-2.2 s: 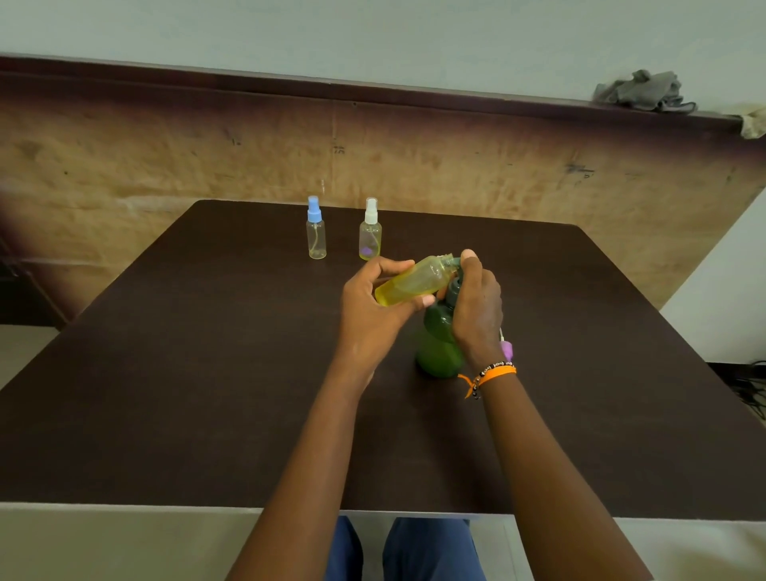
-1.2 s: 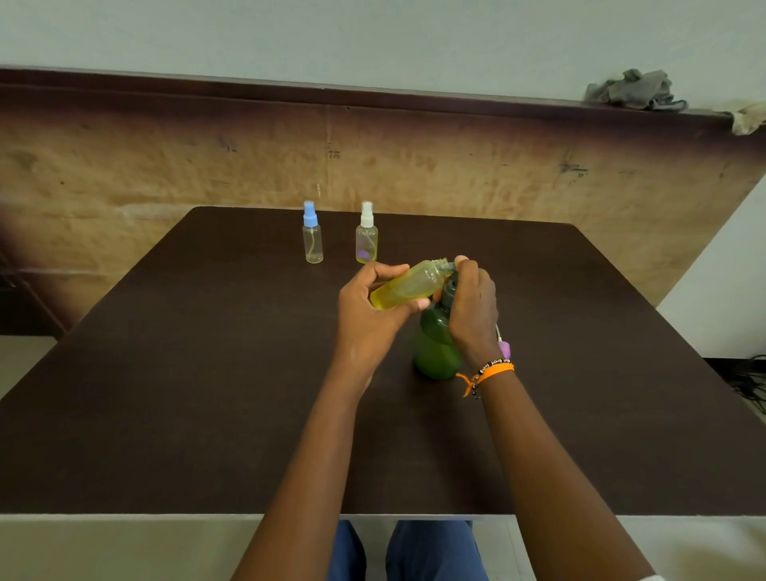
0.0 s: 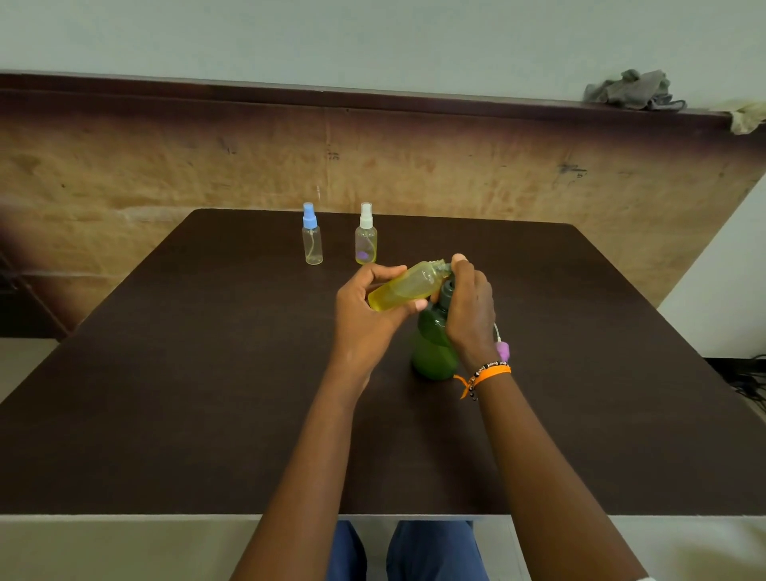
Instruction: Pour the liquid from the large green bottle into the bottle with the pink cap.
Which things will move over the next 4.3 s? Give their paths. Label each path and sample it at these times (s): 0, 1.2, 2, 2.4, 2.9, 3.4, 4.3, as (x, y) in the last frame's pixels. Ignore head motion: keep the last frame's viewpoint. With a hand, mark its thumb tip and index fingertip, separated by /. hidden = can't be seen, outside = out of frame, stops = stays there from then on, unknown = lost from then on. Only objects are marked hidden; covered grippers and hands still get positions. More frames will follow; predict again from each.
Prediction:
right hand: (459, 250)/(442, 288) (436, 211)/(421, 239) (442, 214)/(431, 262) (439, 208)/(428, 254) (440, 208)/(431, 249) (443, 210)/(446, 235) (441, 205)/(439, 244)

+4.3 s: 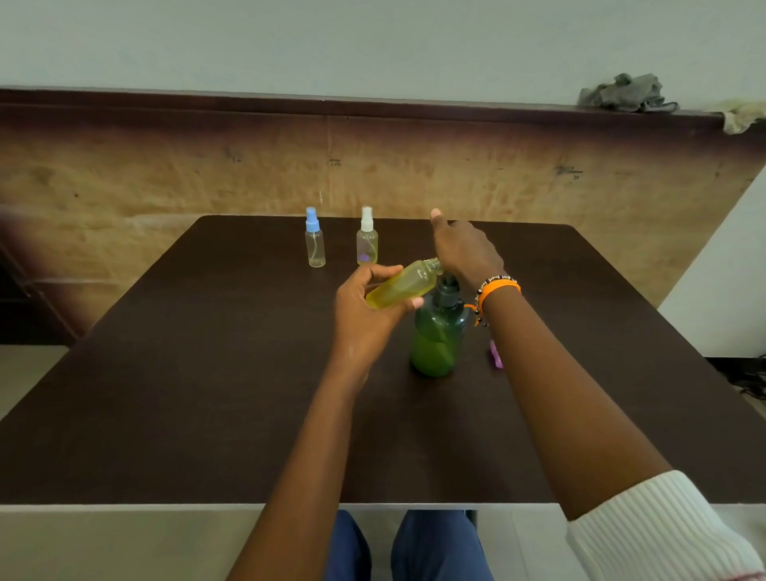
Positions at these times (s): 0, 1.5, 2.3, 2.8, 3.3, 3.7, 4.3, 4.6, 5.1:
right hand: (437, 205)/(437, 244) (435, 196)/(436, 247) (418, 201)/(426, 255) (427, 201)/(433, 252) (425, 198)/(425, 260) (426, 196)/(434, 256) (418, 208)/(431, 266) (416, 199)/(425, 260) (418, 201)/(427, 261)

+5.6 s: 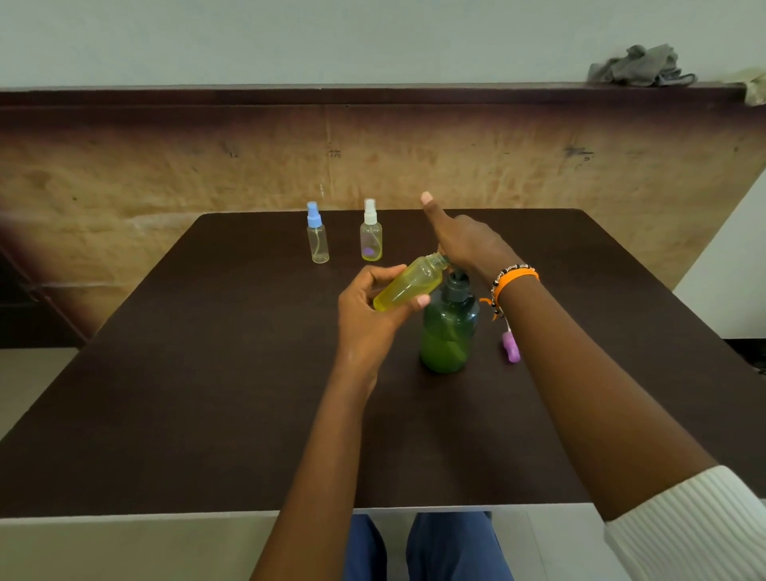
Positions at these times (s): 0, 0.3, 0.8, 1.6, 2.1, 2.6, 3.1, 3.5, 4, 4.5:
right hand: (421, 193)/(435, 252) (424, 199)/(438, 247) (426, 199)/(443, 241) (428, 203)/(447, 239) (435, 211)/(446, 241) (424, 225)/(430, 240) (432, 216)/(447, 238) (427, 208)/(450, 243) (421, 204)/(445, 236) (417, 209)/(442, 241)

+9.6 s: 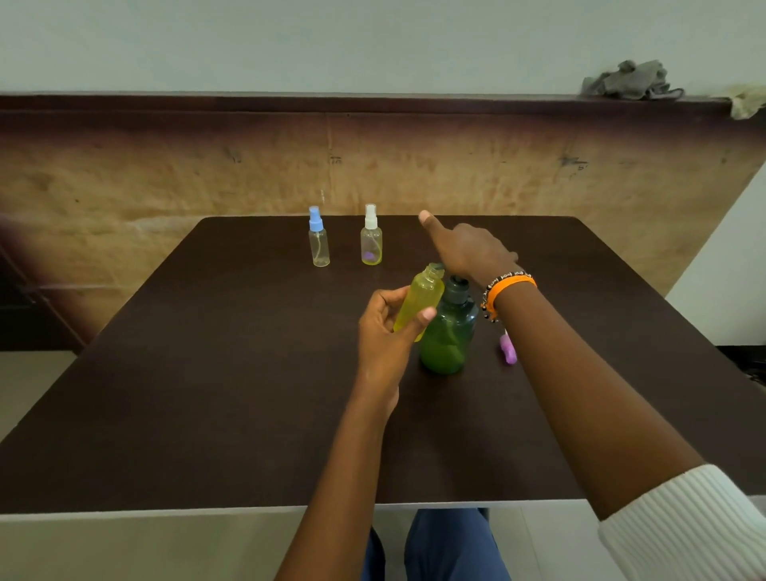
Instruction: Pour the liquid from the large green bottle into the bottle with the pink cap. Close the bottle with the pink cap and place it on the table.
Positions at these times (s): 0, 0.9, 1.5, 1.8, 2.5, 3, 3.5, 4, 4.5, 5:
small clear bottle of yellow liquid: (420, 303) (418, 301) (410, 306) (403, 331) (404, 350) (406, 353) (407, 355) (404, 354) (402, 354) (396, 352)
pink spray cap with tube: (507, 347) (507, 347) (507, 347) (507, 347) (527, 336) (483, 311) (427, 323) (418, 320) (417, 323) (409, 322)
left hand: (433, 308)/(416, 293) (432, 306)/(415, 292) (418, 309)/(406, 290) (412, 332)/(407, 311) (414, 357)/(402, 332) (419, 361)/(408, 332) (421, 362)/(408, 333) (417, 358)/(407, 330) (416, 355)/(409, 328) (409, 353)/(401, 326)
right hand: (429, 207)/(451, 245) (424, 206)/(445, 243) (494, 208)/(480, 235) (511, 301)/(512, 311) (525, 341)/(532, 323) (492, 316)/(474, 296) (441, 324)/(412, 311) (418, 323)/(402, 315) (419, 329)/(399, 321) (407, 330)/(395, 317)

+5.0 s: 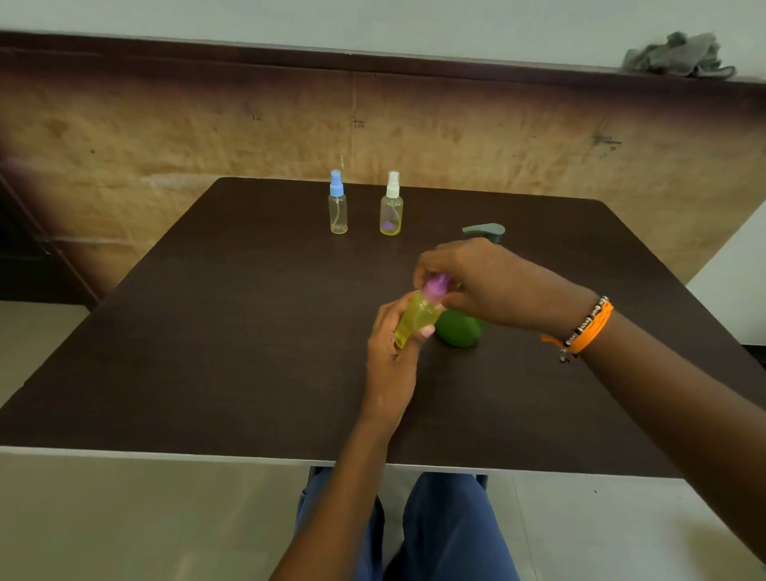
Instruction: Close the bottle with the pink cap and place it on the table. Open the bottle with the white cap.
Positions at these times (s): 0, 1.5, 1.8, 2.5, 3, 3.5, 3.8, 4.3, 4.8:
small clear bottle of yellow liquid: (418, 320) (397, 340) (394, 322) (389, 226) (431, 216) stops
pink spray cap with tube: (436, 289) (417, 287) (407, 269) (405, 192) (436, 190) (437, 184) stops
clear spray bottle with white cap: (391, 208) (391, 208) (391, 208) (391, 208) (391, 208) (391, 208) (390, 208) (378, 259) (392, 275)
left hand: (430, 321)/(424, 294) (378, 307)/(426, 341) (366, 290)/(413, 326) (377, 220)/(392, 215) (368, 209)/(377, 199) (362, 209)/(373, 197) (360, 209)/(369, 197) (396, 262)/(393, 249) (409, 289)/(401, 246)
right hand: (432, 297)/(419, 284) (405, 293)/(393, 299) (395, 270)/(389, 287) (377, 234)/(385, 211) (425, 225)/(443, 209) (389, 224)/(413, 206) (378, 222)/(393, 207) (373, 276)/(382, 263) (392, 266)/(404, 265)

